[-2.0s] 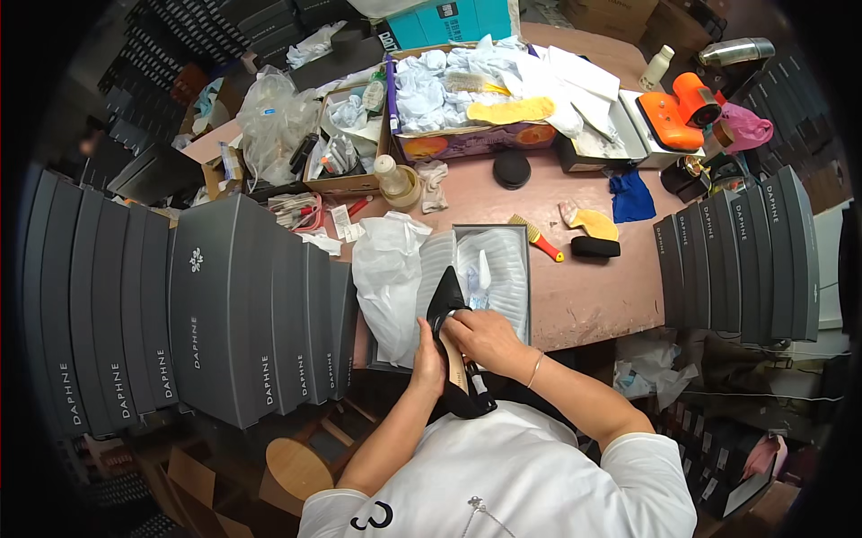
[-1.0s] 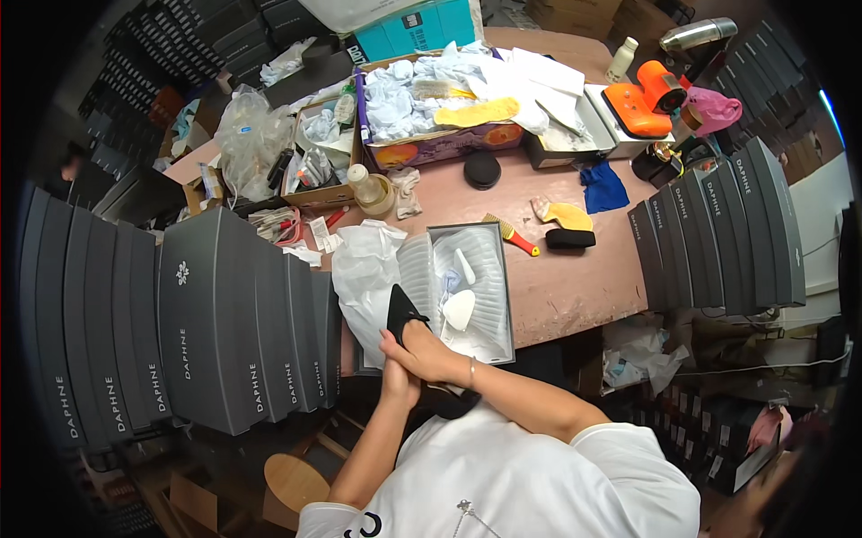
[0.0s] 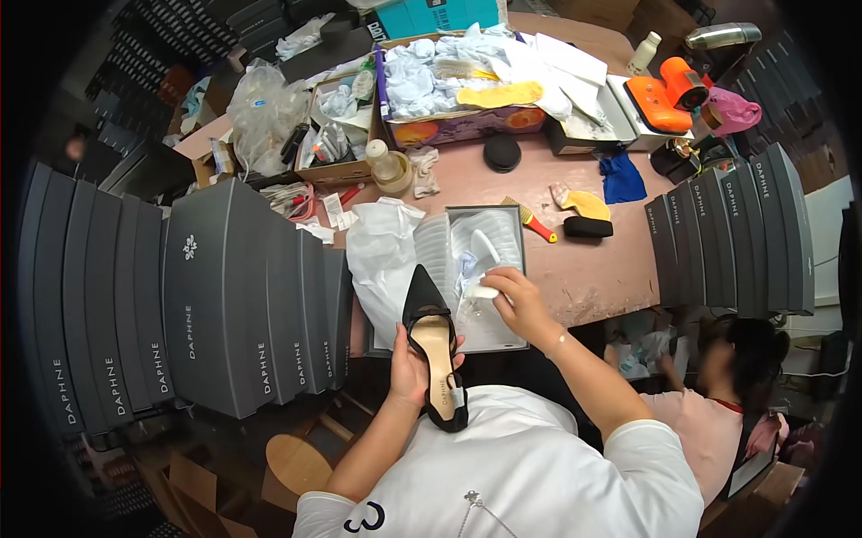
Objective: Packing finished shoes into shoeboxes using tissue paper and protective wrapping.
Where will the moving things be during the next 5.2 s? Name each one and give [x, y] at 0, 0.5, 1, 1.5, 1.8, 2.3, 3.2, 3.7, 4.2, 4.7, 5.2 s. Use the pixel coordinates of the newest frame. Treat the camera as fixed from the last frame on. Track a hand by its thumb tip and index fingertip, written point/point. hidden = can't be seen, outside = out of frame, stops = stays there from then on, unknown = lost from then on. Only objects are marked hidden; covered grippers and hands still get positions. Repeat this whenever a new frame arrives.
black pointed slingback shoe: [432, 343] [446, 352] [433, 340] [438, 351] [428, 337] [447, 351] [449, 336] [407, 268] stops
white fabric shoe bag: hidden hidden hidden hidden hidden hidden hidden hidden hidden [427, 273] [450, 254]
ribbed white foam sheet: [485, 256] [485, 256] [485, 256] [485, 256] [485, 256] [485, 256] [485, 256] [494, 254] [511, 276] [489, 274] [489, 274]
white toe-shaped insert: [482, 291] [442, 335] [423, 324] [427, 334] hidden hidden hidden hidden hidden hidden hidden
curved white support strip: [485, 246] [485, 246] [492, 237] [431, 327] [418, 315] [438, 317] [440, 304] hidden hidden hidden hidden
pale blue tissue wad: [467, 264] [467, 264] [467, 264] [467, 264] [465, 262] [454, 328] [452, 307] hidden hidden hidden hidden
left hand: [394, 325]/[439, 318] [424, 326]/[448, 325] [430, 324]/[449, 324] [419, 336]/[450, 340] [412, 321]/[444, 328] [429, 326]/[461, 336] [431, 316]/[466, 331] [471, 308]/[456, 293] [547, 360]/[554, 343] [485, 316]/[475, 299] [466, 295]/[465, 291]
right hand: [491, 301]/[481, 288] [457, 351]/[451, 336] [493, 253]/[497, 236] [444, 333]/[420, 284] [457, 280]/[462, 250] [453, 347]/[454, 326] [440, 315]/[453, 280] [499, 292]/[495, 279] [424, 311]/[413, 291] [481, 270]/[476, 233] [492, 245]/[495, 212]

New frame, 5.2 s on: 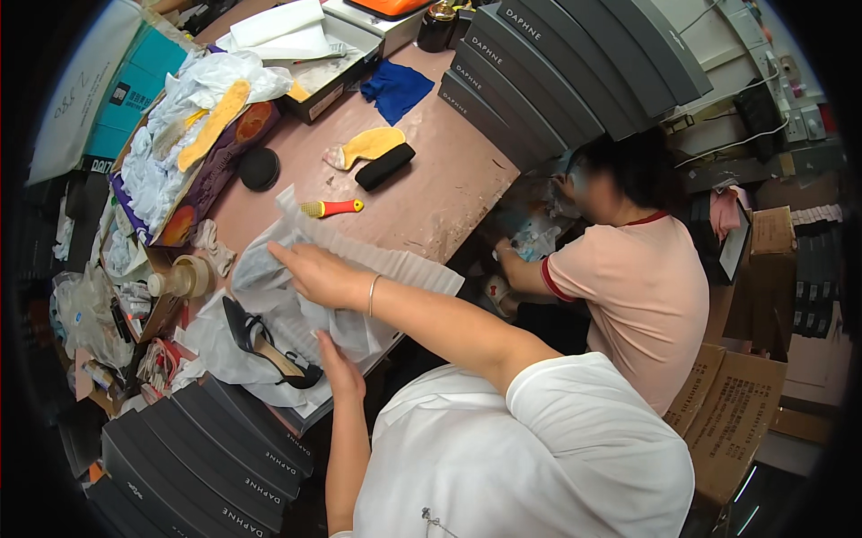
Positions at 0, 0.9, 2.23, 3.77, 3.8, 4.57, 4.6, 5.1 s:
black pointed slingback shoe: [307, 299] [294, 369] hidden hidden hidden hidden hidden hidden
white fabric shoe bag: [294, 291] [283, 364] [343, 283] stops
left hand: [317, 333]/[324, 319] [262, 361]/[284, 343] [330, 320]/[320, 314] [343, 321]/[337, 322] [342, 321]/[337, 322] [353, 322]/[344, 320] stops
right hand: [296, 278]/[275, 246] [312, 362]/[315, 350] [198, 258]/[197, 247] [171, 183]/[168, 169] [169, 182]/[168, 169] [168, 190]/[173, 187] stops

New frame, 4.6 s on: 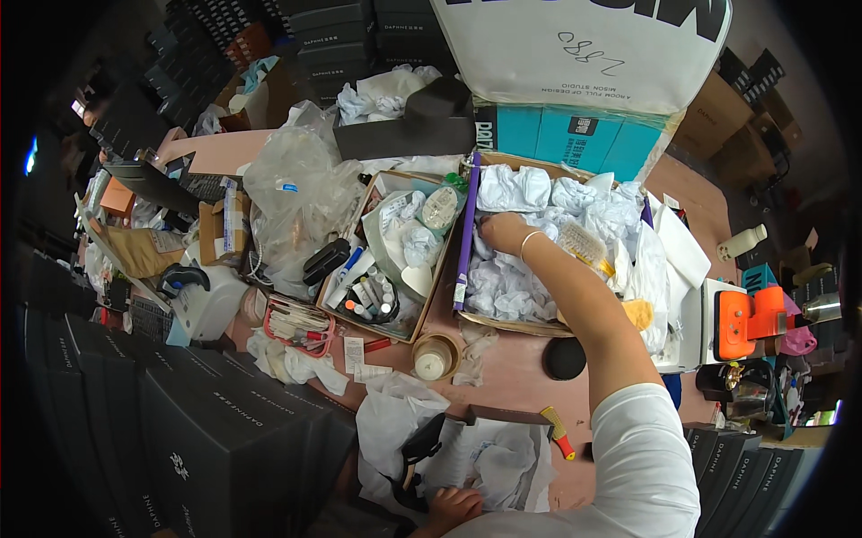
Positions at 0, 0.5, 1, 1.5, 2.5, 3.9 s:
clear packet of gel pads: hidden hidden hidden [473, 235] [619, 410] [595, 537]
green packet with oval pad: hidden hidden hidden [540, 212] [555, 253] [555, 253]
crumpled white tissue bundle: [513, 187] [513, 187] [539, 173] [584, 189] stops
left hand: [479, 504]/[478, 499] [481, 505]/[479, 499] [480, 501]/[475, 498] [473, 489]/[473, 484] [609, 418]/[612, 401] [495, 507]/[508, 488]
right hand: [489, 236]/[492, 236] [483, 236]/[485, 235] [500, 225]/[497, 213] [556, 239]/[558, 231] [596, 426]/[576, 421] [589, 528]/[587, 526]

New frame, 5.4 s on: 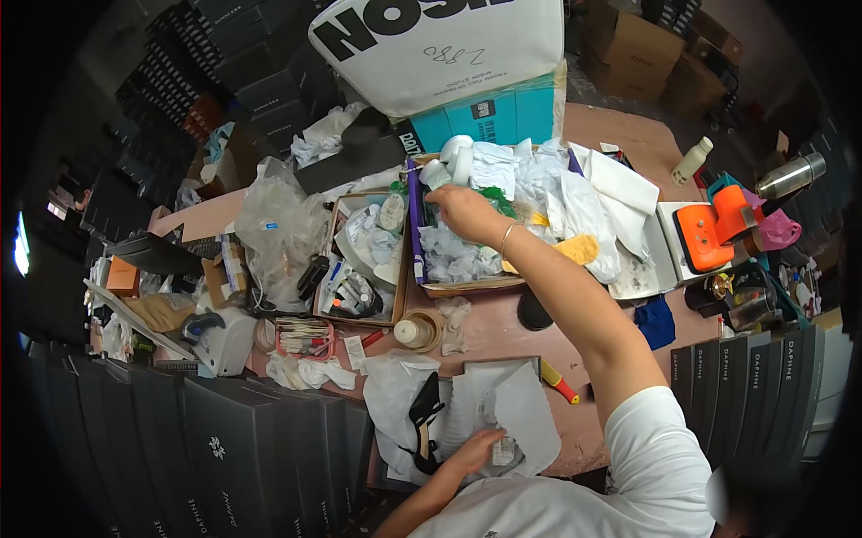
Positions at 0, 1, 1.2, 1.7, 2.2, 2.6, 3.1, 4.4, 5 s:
clear packet of gel pads: [504, 451] [510, 442] [504, 446] [463, 456] [531, 484] [534, 477] hidden hidden hidden
small green packet: hidden [430, 187] [440, 177] [579, 394] [524, 503] [538, 495] [562, 487] [498, 423] [432, 297]
left hand: [499, 432]/[510, 433] [509, 435]/[525, 438] [503, 432]/[520, 437] [446, 438]/[462, 438] [516, 481]/[521, 469] [520, 473]/[523, 464] [561, 470]/[566, 463] [503, 410]/[509, 400] [444, 291]/[448, 285]
right hand: [444, 209]/[431, 198] [437, 179]/[442, 179] [452, 161]/[455, 166] [577, 371]/[569, 370] [530, 478]/[530, 471] [541, 483]/[545, 472] [546, 492]/[541, 482] [585, 397]/[580, 399] [504, 322]/[504, 313]

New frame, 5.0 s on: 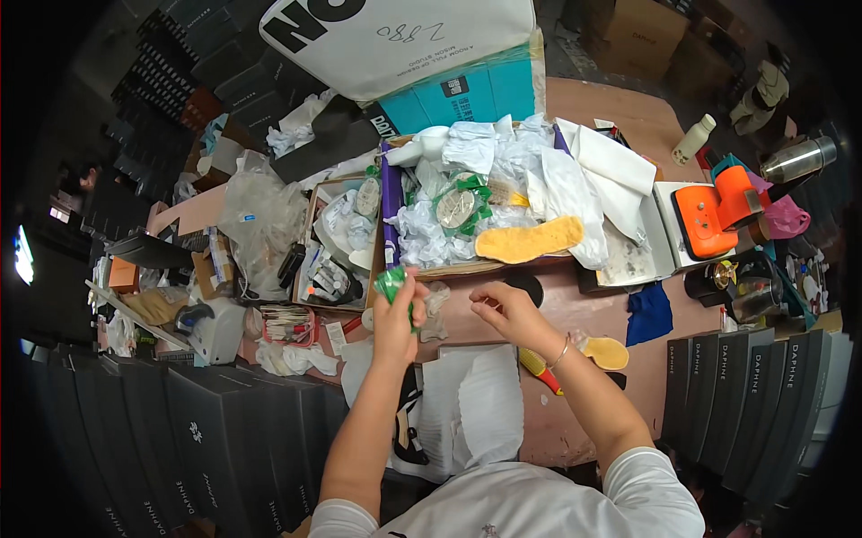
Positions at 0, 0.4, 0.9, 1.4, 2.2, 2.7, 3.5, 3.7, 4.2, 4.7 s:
black pointed slingback shoe: hidden hidden hidden hidden hidden [442, 424] [462, 429] [468, 442] [468, 462] [449, 469]
white fabric shoe bag: [485, 397] [485, 397] [485, 397] [485, 397] [485, 397] [444, 427] [468, 429] [476, 446] [469, 468] [460, 478]
ribbed white foam sheet: [474, 401] [474, 401] [474, 401] [474, 401] [528, 415] stops
small green packet: [392, 285] [461, 198] [397, 181] [415, 191] [408, 231] hidden hidden hidden hidden hidden
green packet with oval pad: [459, 206] [473, 198] [400, 198] [414, 199] hidden hidden hidden hidden hidden hidden
left hand: [407, 278]/[414, 271] [465, 218]/[451, 185] [396, 196]/[397, 184] [427, 203]/[391, 176] [477, 458]/[480, 445] [470, 369]/[477, 354] [405, 412]/[388, 373] [352, 436]/[398, 394] [342, 455]/[336, 415] [323, 422]/[326, 391]
right hand: [475, 310]/[476, 300] [513, 321]/[512, 314] [507, 351]/[505, 347] [518, 371]/[515, 367] [524, 455]/[523, 418] [466, 437]/[470, 414] [496, 451]/[488, 416] [498, 467]/[496, 424] [541, 443]/[494, 446] [538, 530]/[541, 461]

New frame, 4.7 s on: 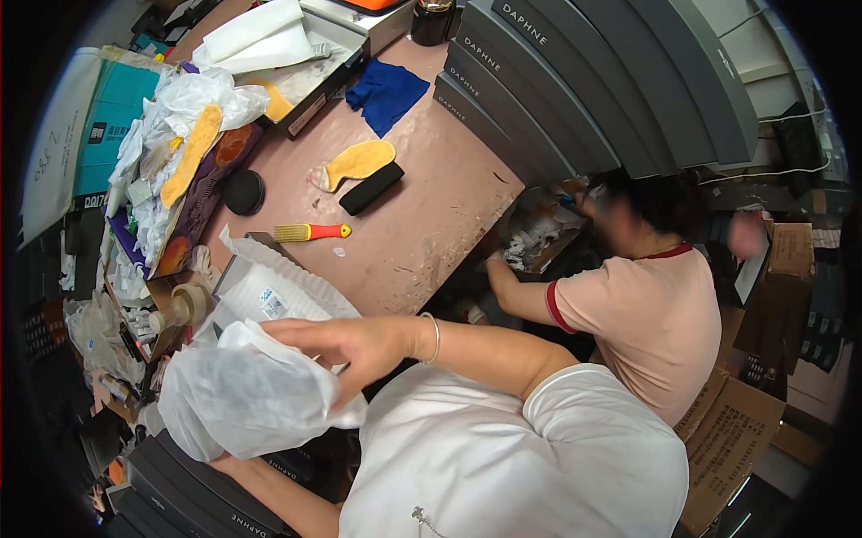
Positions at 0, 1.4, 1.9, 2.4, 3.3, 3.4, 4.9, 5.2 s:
black pointed slingback shoe: [249, 390] [314, 367] [275, 244] [301, 379] [303, 431] [307, 431] [284, 413] [296, 419]
white fabric shoe bag: [249, 393] [282, 400] [272, 324] [266, 318] stops
pale blue tissue wad: hidden hidden hidden [296, 369] [282, 436] [285, 433] [293, 324] [293, 324]
left hand: [175, 422]/[174, 399] [227, 418]/[225, 396] [308, 325]/[300, 314] [253, 375]/[294, 351] [265, 441]/[294, 405] [268, 436]/[298, 401] [248, 433]/[260, 388] [243, 403]/[247, 382]
right hand: [325, 408]/[255, 329] [328, 370]/[297, 339] [335, 273]/[325, 216] [262, 335]/[254, 300] [298, 450]/[274, 404] [299, 447]/[281, 402] [249, 423]/[265, 399] [281, 456]/[289, 419]

